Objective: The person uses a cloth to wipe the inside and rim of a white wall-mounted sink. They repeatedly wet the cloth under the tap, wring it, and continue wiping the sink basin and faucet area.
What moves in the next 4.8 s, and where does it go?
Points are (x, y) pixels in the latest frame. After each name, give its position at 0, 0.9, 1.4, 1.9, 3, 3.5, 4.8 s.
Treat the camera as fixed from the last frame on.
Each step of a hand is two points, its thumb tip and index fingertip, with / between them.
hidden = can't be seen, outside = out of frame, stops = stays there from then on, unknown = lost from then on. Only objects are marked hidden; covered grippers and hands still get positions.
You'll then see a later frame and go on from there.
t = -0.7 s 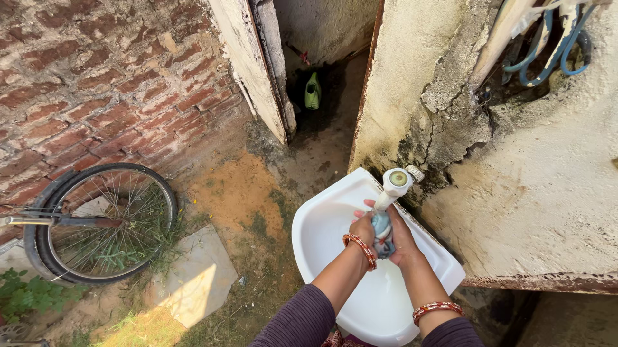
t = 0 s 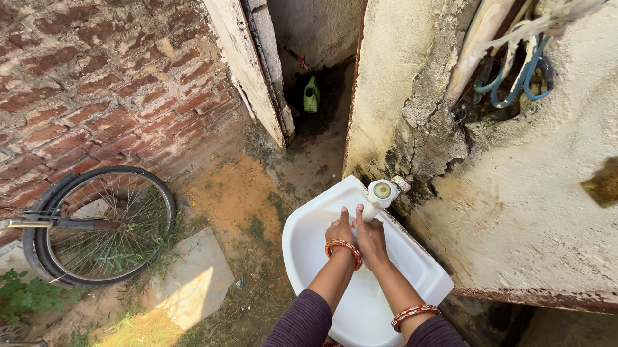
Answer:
blue patterned cloth: hidden (361, 238) (359, 238) (348, 232) (370, 238) (369, 231) (358, 251)
white round tap knob: (382, 191) (382, 191) (382, 191) (382, 191) (377, 199) (381, 195) (411, 220)
left hand: (343, 208)/(352, 225) (339, 209)/(344, 208) (345, 203)/(356, 219) (323, 206)/(343, 218) (364, 197)/(377, 210) (358, 198)/(367, 211) (431, 292)/(402, 286)
right hand: (360, 206)/(352, 226) (371, 222)/(358, 220) (363, 209)/(362, 205) (366, 207)/(352, 210) (376, 212)/(371, 184) (371, 197)/(388, 181) (347, 262)/(342, 264)

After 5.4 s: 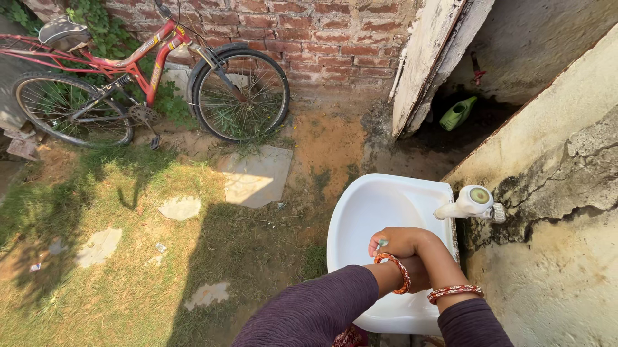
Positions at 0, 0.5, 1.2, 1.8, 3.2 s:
blue patterned cloth: (380, 245) (414, 213) (402, 223) (392, 232) (337, 203)
left hand: (418, 290)/(404, 281) (403, 241)/(394, 232) (468, 268)/(438, 256) (428, 290)/(415, 282) (330, 222)/(334, 205)
right hand: (376, 258)/(374, 256) (401, 200)/(408, 205) (415, 194)/(387, 188) (377, 241)/(370, 247) (349, 185)/(339, 186)

